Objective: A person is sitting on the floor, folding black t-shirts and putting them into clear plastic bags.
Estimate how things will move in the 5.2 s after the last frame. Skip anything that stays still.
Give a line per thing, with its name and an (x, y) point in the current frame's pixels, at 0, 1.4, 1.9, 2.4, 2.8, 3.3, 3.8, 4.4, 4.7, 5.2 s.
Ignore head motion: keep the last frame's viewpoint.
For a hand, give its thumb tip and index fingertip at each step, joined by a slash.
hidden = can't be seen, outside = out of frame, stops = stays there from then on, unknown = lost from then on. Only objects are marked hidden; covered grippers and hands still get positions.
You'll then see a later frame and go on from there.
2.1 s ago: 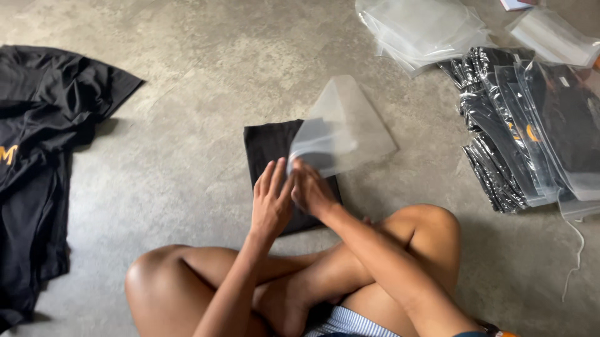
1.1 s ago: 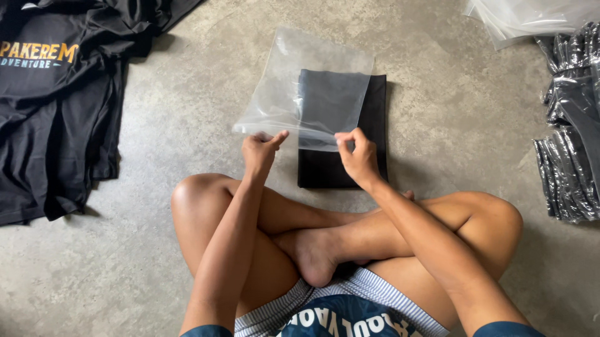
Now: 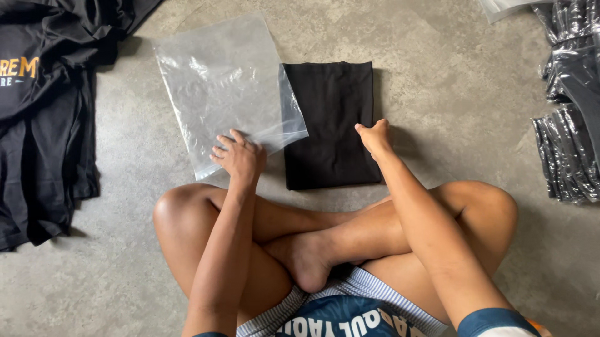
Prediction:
clear plastic zip bag: (230, 94) (227, 106) (227, 106) (227, 106) (227, 106) (227, 106) (229, 100) (220, 92) (210, 98) (233, 103)
folded black t-shirt: (330, 125) (361, 129) (350, 134) (351, 133) (349, 132) (350, 124) (353, 126) (296, 140) (290, 151) (303, 155)
left hand: (258, 146)/(232, 133) (347, 122)/(360, 122) (319, 190)/(325, 192) (319, 159)/(304, 157) (335, 160)/(331, 146) (347, 186)/(353, 172) (257, 176)/(259, 153) (251, 140)/(253, 136) (233, 127)/(233, 126) (272, 136)/(274, 137)
right hand: (358, 126)/(377, 124) (329, 122)/(343, 92) (379, 127)/(402, 122) (375, 142)/(400, 135) (361, 137)/(361, 112) (345, 128)/(351, 131) (353, 122)/(360, 123) (306, 166)/(310, 162) (307, 175)/(303, 170) (306, 171)/(303, 162)

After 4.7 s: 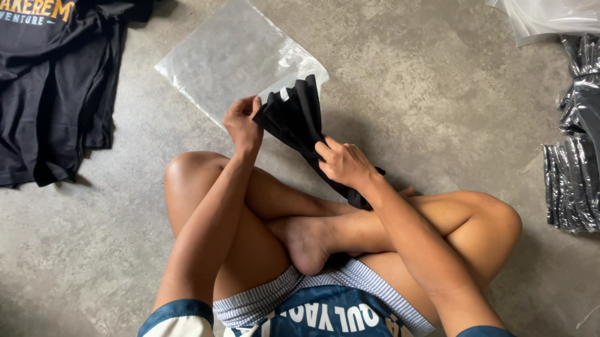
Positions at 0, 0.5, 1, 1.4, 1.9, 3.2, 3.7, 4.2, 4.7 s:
clear plastic zip bag: (242, 67) (267, 72) (365, 104) (364, 97) (368, 116) (369, 116) (373, 100) (377, 97) (366, 108)
folded black t-shirt: (309, 134) (321, 141) (359, 119) (361, 115) (369, 118) (360, 118) (357, 109) (359, 107) (363, 105)
left hand: (260, 99)/(260, 98) (300, 111)/(301, 112) (379, 195)/(369, 198) (320, 112)/(317, 120) (345, 132)/(326, 132) (352, 145)/(344, 120) (363, 96)/(356, 66) (370, 74)/(352, 54) (382, 85)/(366, 48)
right hand: (323, 159)/(321, 154) (322, 156)/(320, 147) (349, 123)/(356, 128) (352, 115)/(355, 114) (374, 117)/(377, 99) (348, 181)/(343, 149) (356, 145)/(350, 135) (362, 128)/(357, 130) (394, 98)/(396, 97)

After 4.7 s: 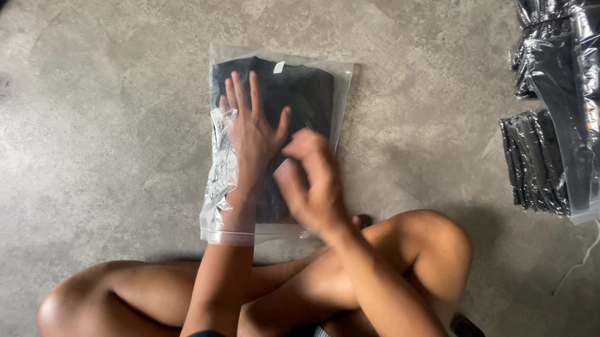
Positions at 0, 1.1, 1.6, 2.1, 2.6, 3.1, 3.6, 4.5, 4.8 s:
clear plastic zip bag: (277, 145) (291, 126) (281, 129) (275, 126) (271, 123) (267, 132) (262, 142) (252, 136) (245, 134)
folded black t-shirt: (276, 139) (289, 119) (282, 119) (274, 121) (266, 117) (261, 127) (258, 138) (248, 130) (242, 130)
left hand: (289, 112)/(250, 72) (318, 111)/(292, 67) (265, 192)/(247, 165) (240, 186)/(228, 165) (276, 218)/(264, 195) (245, 223)/(224, 187) (266, 232)/(246, 214) (193, 137)/(170, 99) (229, 222)/(163, 189)
right hand: (287, 168)/(294, 157) (353, 129)/(362, 118) (346, 112)/(363, 107) (327, 163)/(324, 157) (335, 139)/(347, 131) (276, 199)/(289, 164) (283, 183)/(295, 150) (269, 182)/(272, 153) (264, 190)/(262, 175)

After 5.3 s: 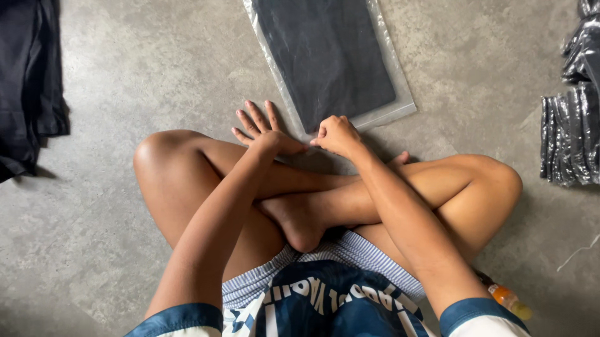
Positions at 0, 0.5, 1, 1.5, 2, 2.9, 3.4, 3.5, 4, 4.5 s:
clear plastic zip bag: (328, 58) (333, 66) (336, 73) (334, 76) (334, 73) (334, 73) (330, 80) (327, 76) (321, 55) (325, 52)
folded black t-shirt: (325, 54) (329, 61) (331, 68) (330, 72) (330, 70) (330, 69) (327, 75) (324, 71) (318, 49) (323, 47)
left hand: (306, 147)/(264, 100) (314, 151)/(266, 102) (306, 145)/(267, 100) (314, 152)/(266, 105) (317, 152)/(267, 105) (318, 151)/(268, 104) (316, 152)/(267, 104) (316, 152)/(266, 104) (297, 129)/(270, 120) (314, 127)/(303, 131)
right hand: (314, 142)/(321, 143) (315, 142)/(321, 143) (322, 143)/(332, 137) (362, 131)/(369, 135) (384, 120)/(392, 123) (412, 109)/(423, 112) (413, 115)/(420, 109) (409, 109)/(417, 103) (386, 116)/(401, 116) (413, 94)/(407, 93)

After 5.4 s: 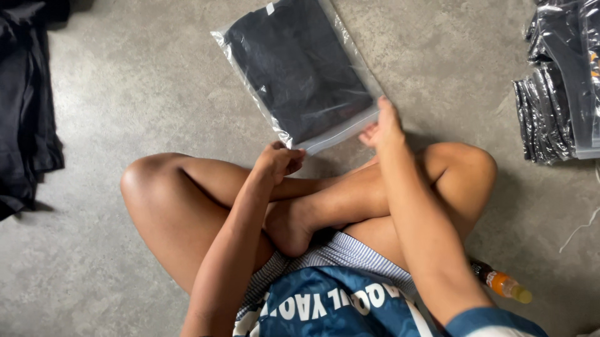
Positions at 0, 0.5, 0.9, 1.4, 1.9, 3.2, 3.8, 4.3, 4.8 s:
left hand: (307, 149)/(293, 146) (307, 149)/(296, 146) (309, 150)/(299, 147) (310, 148)/(298, 145) (310, 147)/(297, 145) (295, 149)/(281, 147) (274, 147)/(259, 141) (278, 150)/(265, 142) (280, 123)/(276, 131)
right hand: (379, 98)/(371, 121) (314, 144)/(319, 148) (311, 143)/(317, 147) (310, 142)/(316, 146) (310, 142)/(317, 146) (332, 124)/(334, 132) (360, 118)/(360, 125) (376, 111)/(372, 118) (350, 105)/(357, 114)

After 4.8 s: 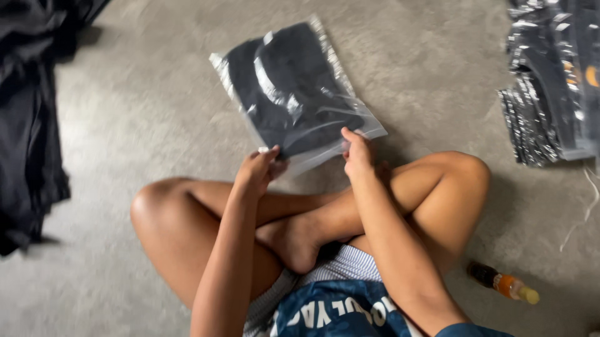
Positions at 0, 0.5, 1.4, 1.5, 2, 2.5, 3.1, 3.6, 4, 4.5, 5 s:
clear plastic zip bag: (293, 94) (427, 131) outside outside outside outside outside outside hidden hidden hidden
folded black t-shirt: (291, 89) (417, 127) outside outside outside outside outside outside hidden hidden hidden
black t-shirt with orange logo: (26, 117) (26, 117) (26, 117) (26, 117) (26, 117) (26, 117) (26, 117) (26, 117) (26, 117) outside hidden
left hand: (279, 147)/(274, 154) (364, 133)/(376, 155) (526, 55)/(511, 61) (471, 90)/(468, 72) (442, 102)/(446, 77) (426, 99)/(426, 77) (378, 101)/(371, 79) (417, 117)/(419, 101) (183, 126)/(182, 108) (68, 234)/(64, 232) outside
right hand: (343, 126)/(351, 133) (466, 106)/(474, 102) outside outside outside outside outside (451, 79)/(481, 52) (358, 153)/(357, 117) (353, 150)/(353, 112) (306, 139)/(308, 101)

